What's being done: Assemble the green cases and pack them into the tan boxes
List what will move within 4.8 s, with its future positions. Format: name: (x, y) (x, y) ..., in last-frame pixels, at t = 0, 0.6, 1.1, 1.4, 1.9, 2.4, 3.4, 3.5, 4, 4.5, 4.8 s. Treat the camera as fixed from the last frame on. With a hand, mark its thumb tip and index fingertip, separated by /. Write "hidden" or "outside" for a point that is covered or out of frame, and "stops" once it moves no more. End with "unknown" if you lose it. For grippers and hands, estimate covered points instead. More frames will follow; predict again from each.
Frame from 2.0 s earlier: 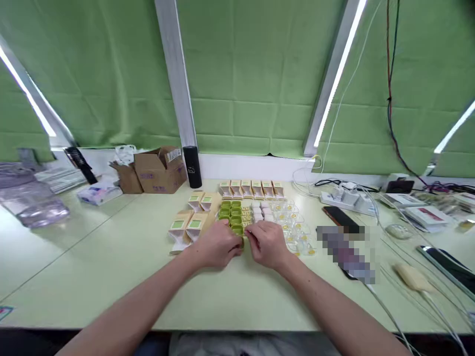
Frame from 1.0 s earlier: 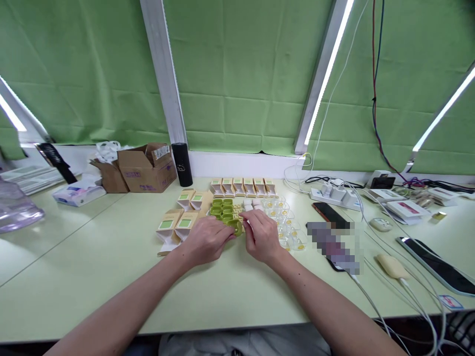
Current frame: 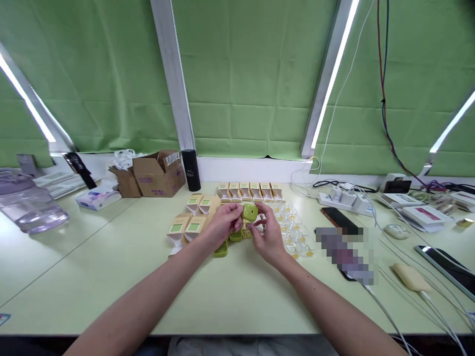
green square case: (250, 212) (251, 213) (254, 216) (254, 216) (250, 218) (250, 221) (232, 205) stops
left hand: (248, 207)/(240, 217) (243, 214)/(241, 221) (248, 228)/(247, 211) (247, 225)/(246, 211) (246, 225)/(247, 211) (243, 229)/(255, 211) (232, 207)/(232, 202) stops
right hand: (249, 225)/(254, 206) (257, 216)/(258, 207) (261, 213)/(258, 210) (261, 214)/(256, 209) (251, 227)/(257, 207) (252, 225)/(259, 204) (257, 244)/(260, 231) (257, 245)/(259, 231) (249, 240)/(248, 237) (249, 237)/(248, 239) (254, 233)/(251, 235)

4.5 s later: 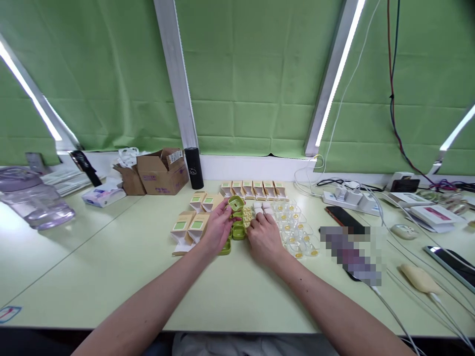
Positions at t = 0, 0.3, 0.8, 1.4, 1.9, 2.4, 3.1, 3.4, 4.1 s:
green square case: (236, 204) (236, 203) (236, 204) (238, 206) (242, 209) (244, 210) (247, 214) (249, 216) (250, 217)
small yellow insert: hidden hidden hidden (262, 208) (257, 201) (256, 208) (253, 213) hidden hidden
left hand: (235, 205)/(235, 199) (233, 205)/(234, 198) (233, 205)/(234, 199) (236, 207)/(237, 199) (240, 210)/(240, 200) (242, 211)/(242, 202) (245, 214)/(248, 206) (247, 216)/(250, 207) (248, 217)/(251, 208)
right hand: (251, 235)/(250, 236) (256, 231)/(253, 233) (254, 234)/(251, 237) (265, 209)/(267, 208) (258, 204)/(259, 197) (257, 209)/(257, 206) (258, 215)/(251, 213) (256, 216)/(249, 214) (254, 217)/(248, 216)

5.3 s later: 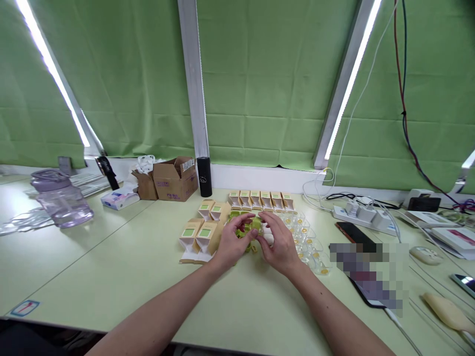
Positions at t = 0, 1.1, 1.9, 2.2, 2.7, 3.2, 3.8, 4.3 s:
left hand: (258, 228)/(254, 215) (251, 224)/(251, 226) (252, 223)/(250, 226) (252, 222)/(249, 225) (251, 221)/(248, 224) (248, 227)/(249, 214) (253, 232)/(255, 216) (251, 232)/(255, 217)
right hand: (258, 234)/(258, 214) (261, 234)/(258, 218) (260, 232)/(258, 217) (260, 232)/(258, 216) (261, 232)/(259, 215) (264, 231)/(262, 211) (262, 233)/(254, 225) (262, 233)/(253, 224)

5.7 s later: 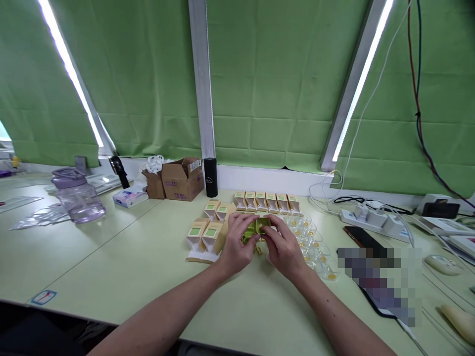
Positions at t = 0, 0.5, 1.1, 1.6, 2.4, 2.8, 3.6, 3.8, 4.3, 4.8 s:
green square case: (261, 225) (267, 220) (262, 226) (259, 225) (248, 212) stops
white rounded cube: hidden (272, 257) (272, 257) (272, 257) (270, 255) (269, 254) (270, 222) (269, 222) (267, 218) (268, 222)
left hand: (258, 233)/(261, 218) (254, 229)/(258, 215) (255, 233)/(265, 217) (256, 232)/(260, 216) (249, 216)/(245, 207) (246, 216)/(242, 206) (246, 218)/(243, 206) (247, 219)/(244, 207) (248, 220)/(245, 207) (251, 221)/(246, 208)
right hand: (267, 235)/(259, 229) (271, 228)/(269, 220) (270, 222)/(267, 225) (272, 220)/(269, 227) (265, 251)/(275, 252) (271, 258)/(275, 251) (274, 222)/(272, 222) (273, 224)/(271, 220) (268, 218)/(271, 214) (262, 226)/(265, 217)

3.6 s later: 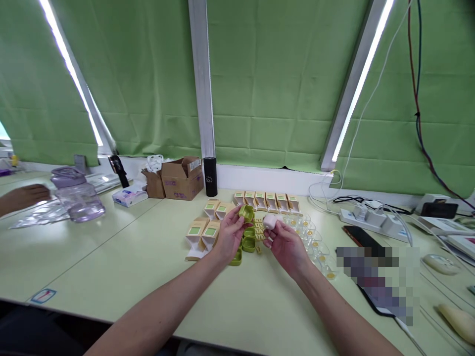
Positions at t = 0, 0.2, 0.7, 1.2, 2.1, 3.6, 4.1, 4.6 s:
green square case: (246, 213) (247, 213) (248, 214) (248, 214) (253, 218) (253, 222) (253, 218) (257, 227)
white rounded cube: (269, 222) (269, 221) (267, 218) (267, 222) (264, 220) (260, 222) (256, 221) (261, 230)
left hand: (246, 218)/(243, 206) (247, 219)/(244, 207) (248, 219)/(245, 207) (250, 221)/(246, 208) (257, 226)/(252, 210) (255, 229)/(255, 212) (256, 223)/(252, 208) (263, 230)/(263, 216)
right hand: (274, 222)/(271, 222) (273, 223)/(271, 219) (268, 218)/(271, 214) (262, 226)/(265, 216) (266, 220)/(263, 219) (257, 221)/(257, 220) (264, 230)/(265, 215) (265, 235)/(258, 220)

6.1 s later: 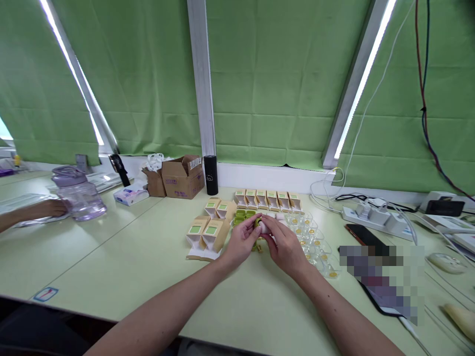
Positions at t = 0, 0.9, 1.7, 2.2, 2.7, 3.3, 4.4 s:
white rounded cube: (263, 227) (261, 227) (260, 227) (261, 226) (267, 218) (267, 218) hidden
left hand: (264, 227)/(264, 214) (265, 227)/(263, 214) (267, 229)/(265, 216) (265, 226)/(263, 213) (255, 218)/(255, 211) (252, 230)/(268, 219) (262, 223)/(255, 209)
right hand: (266, 233)/(259, 218) (265, 233)/(258, 215) (266, 234)/(259, 218) (265, 235)/(263, 214) (266, 227)/(269, 214) (270, 221)/(267, 218) (276, 220)/(267, 222)

